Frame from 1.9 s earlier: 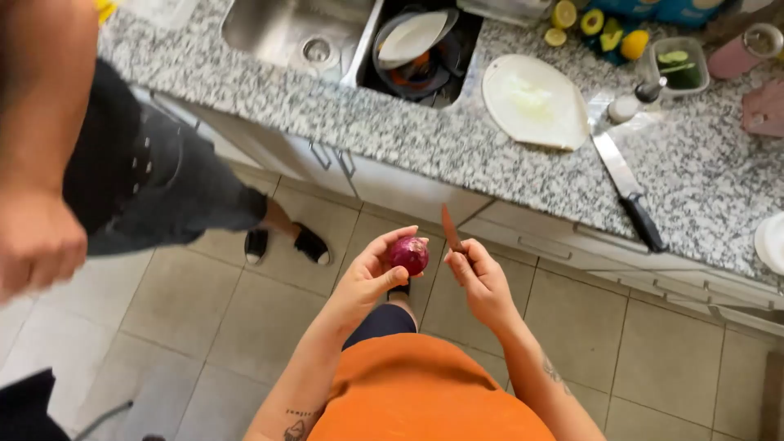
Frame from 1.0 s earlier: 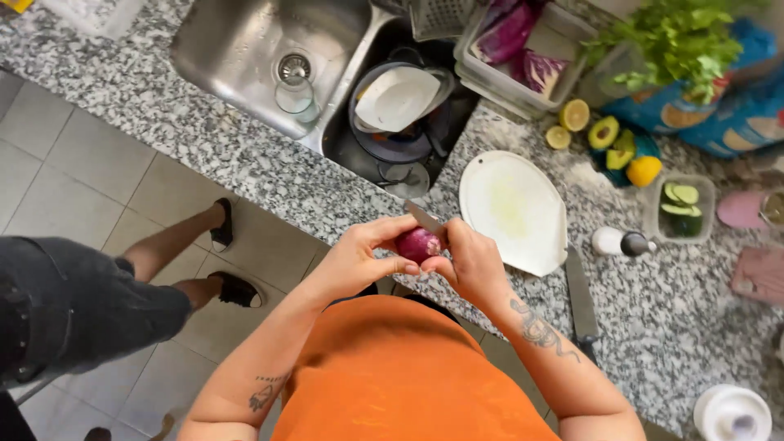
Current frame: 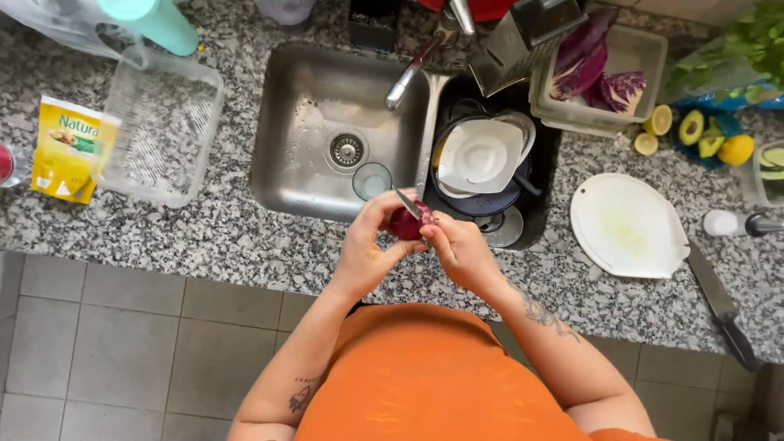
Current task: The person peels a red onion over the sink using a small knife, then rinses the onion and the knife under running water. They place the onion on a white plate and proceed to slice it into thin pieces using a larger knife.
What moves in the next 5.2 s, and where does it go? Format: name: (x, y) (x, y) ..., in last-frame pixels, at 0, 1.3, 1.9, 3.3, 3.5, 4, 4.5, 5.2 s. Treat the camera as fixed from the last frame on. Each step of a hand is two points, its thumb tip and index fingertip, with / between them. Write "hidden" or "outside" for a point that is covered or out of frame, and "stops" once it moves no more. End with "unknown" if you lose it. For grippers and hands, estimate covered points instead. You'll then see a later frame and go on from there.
red onion: (408, 222) (200, 171) (156, 221) (166, 166) (163, 150) (128, 172) (123, 194) (112, 172)
small paring knife: (416, 212) (230, 199) (214, 217) (159, 243) (221, 212) (185, 178) (175, 189) (149, 165)
left hand: (427, 248)/(413, 200) (197, 188)/(204, 152) (123, 225)/(178, 191) (137, 171)/(180, 146) (144, 153)/(172, 125) (100, 187)/(151, 141) (100, 198)/(157, 171) (87, 191)/(134, 149)
right hand: (421, 228)/(424, 237) (215, 218)/(242, 228) (199, 227)/(220, 240) (152, 248)/(194, 258) (192, 213)/(216, 219) (165, 202)/(203, 197) (141, 229)/(203, 203) (121, 196)/(172, 203)

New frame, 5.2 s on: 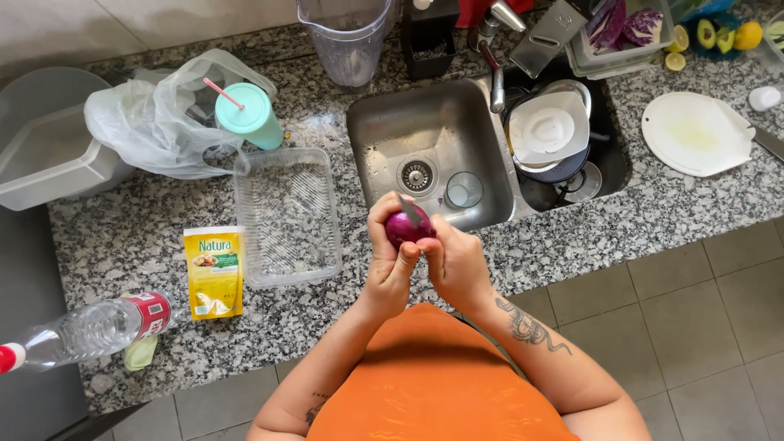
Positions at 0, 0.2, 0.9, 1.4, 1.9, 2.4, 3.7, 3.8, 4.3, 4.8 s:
red onion: (408, 227) (405, 222) (394, 220) (377, 217) (400, 229) (395, 225) (389, 227) (394, 228) (392, 227) (389, 221)
small paring knife: (413, 214) (408, 211) (409, 202) (430, 174) (413, 215) (403, 236) (404, 220) (400, 222) (405, 219) (404, 235)
left hand: (409, 247)/(404, 205) (406, 244)/(395, 201) (414, 235)/(390, 193) (401, 238)/(375, 188) (415, 254)/(397, 202) (411, 249)/(392, 202) (380, 239)/(390, 192) (390, 249)/(396, 197) (402, 250)/(394, 199) (404, 247)/(389, 191)
right hand: (417, 245)/(429, 242) (421, 232)/(423, 247) (421, 217)/(428, 233) (440, 184)/(457, 194) (410, 242)/(435, 233) (415, 247)/(435, 245) (401, 245)/(424, 233) (399, 246)/(424, 235) (408, 243)/(431, 235) (414, 245)/(436, 248)

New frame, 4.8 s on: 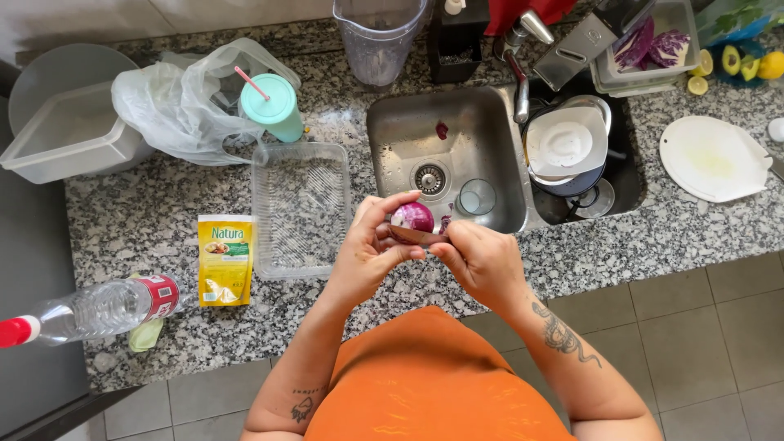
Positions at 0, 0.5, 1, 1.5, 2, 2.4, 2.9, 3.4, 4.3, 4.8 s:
red onion: (412, 222) (415, 232) (409, 228) (408, 222) (417, 235) (419, 235) (418, 228) (394, 215) (403, 219) (407, 218)
small paring knife: (424, 236) (427, 227) (418, 255) (444, 197) (421, 220) (427, 219) (418, 230) (429, 252) (407, 246) (444, 189)
left hand: (425, 249)/(414, 191) (432, 262)/(423, 202) (426, 260)/(412, 202) (404, 243)/(407, 193) (428, 263)/(418, 203) (432, 263)/(418, 201) (430, 257)/(417, 198) (385, 240)/(392, 193) (373, 223)/(401, 194) (423, 245)/(399, 192)
right hand: (434, 247)/(455, 252) (435, 242)/(459, 242) (430, 260)/(453, 254) (441, 226)/(451, 217) (421, 252)/(448, 240) (428, 252)/(449, 240) (432, 248)/(452, 244) (439, 263)/(450, 254) (423, 248)/(447, 245) (448, 212)/(462, 206)

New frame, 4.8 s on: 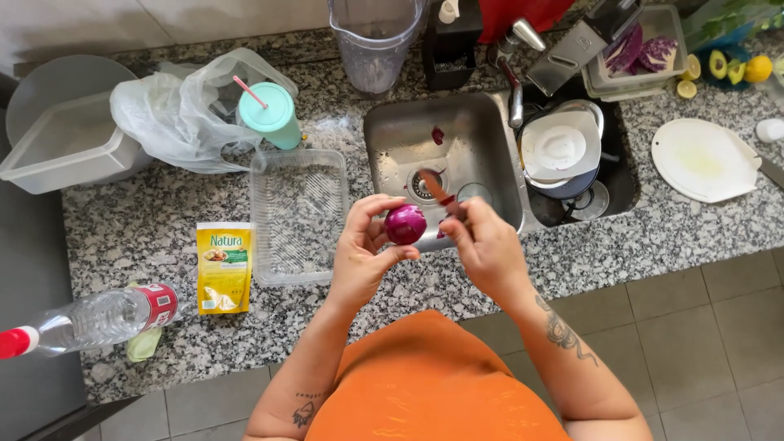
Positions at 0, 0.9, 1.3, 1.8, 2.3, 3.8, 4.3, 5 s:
red onion: (405, 224) (409, 227) (407, 233) (412, 233) (410, 231) (375, 210) (390, 208) (403, 214)
small paring knife: (441, 195) (408, 225) (413, 216) (418, 218) (415, 217) (452, 172) (454, 169) (409, 214)
left hand: (421, 251)/(397, 199) (428, 252)/(408, 207) (428, 264)/(410, 207) (432, 258)/(414, 202) (425, 257)/(409, 201) (345, 202)/(386, 190) (376, 213)/(382, 188) (394, 225)/(397, 194)
right hand: (446, 218)/(459, 212) (424, 241)/(446, 247) (425, 233)/(447, 242) (431, 234)/(451, 241) (424, 236)/(448, 241) (448, 206)/(466, 197) (451, 191)/(468, 195) (415, 230)/(436, 237)

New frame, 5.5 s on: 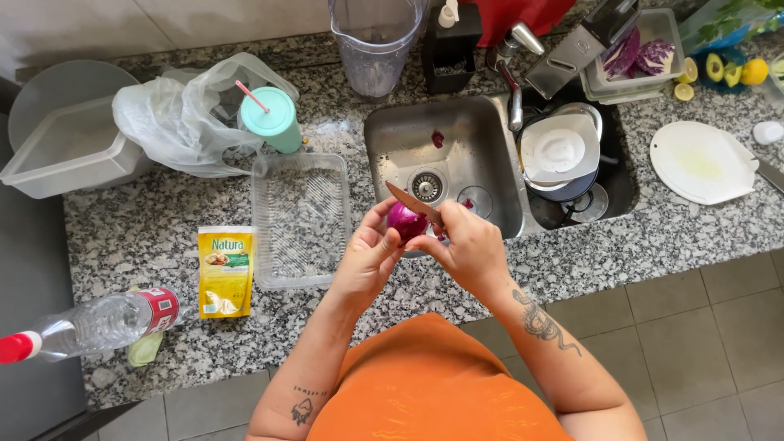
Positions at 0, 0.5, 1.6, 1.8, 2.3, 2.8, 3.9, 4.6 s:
red onion: (407, 219) (406, 220) (406, 225) (404, 223) (405, 234) (408, 233) (409, 214) (505, 175)
small paring knife: (418, 206) (411, 215) (414, 221) (413, 229) (416, 217) (415, 223) (463, 187) (516, 37)
left hand: (390, 229)/(395, 197) (400, 234)/(398, 199) (416, 245)/(381, 222) (413, 244)/(378, 215) (424, 259)/(401, 208) (425, 264)/(408, 209) (394, 220)/(401, 202) (501, 164)/(495, 163)
right hand: (410, 239)/(441, 230) (420, 231)/(443, 237) (419, 238)/(440, 241) (417, 240)/(442, 246) (413, 243)/(441, 237) (419, 245)/(447, 237) (477, 206)/(483, 190) (542, 48)/(533, 15)

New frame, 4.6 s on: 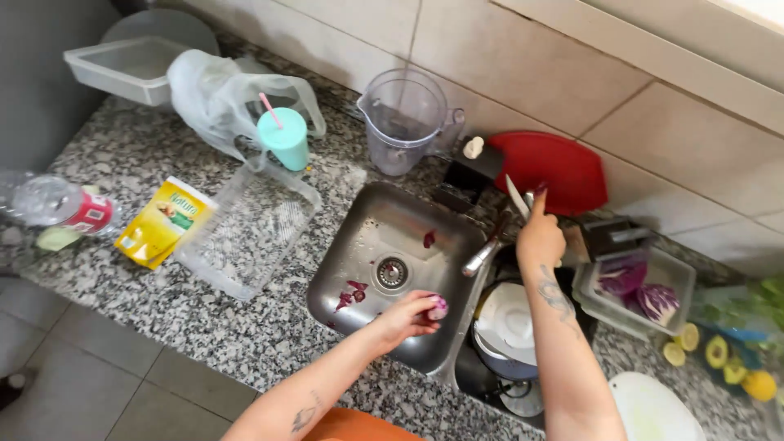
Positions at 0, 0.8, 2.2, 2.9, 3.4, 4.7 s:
red onion: (435, 307) (459, 272) (462, 284) (432, 280) (459, 278) (412, 311)
small paring knife: (519, 201) (522, 197) (483, 314) (463, 277) (549, 302) outside
left hand: (435, 295)/(437, 291) (463, 272)/(462, 265) (473, 297)/(470, 273) (421, 263)/(436, 269) (457, 297)/(465, 267) (426, 324)/(414, 300)
right hand: (535, 223)/(542, 192) (537, 225)/(543, 192) (484, 334)/(488, 325) (472, 310)/(474, 292) (529, 317)/(537, 316) outside

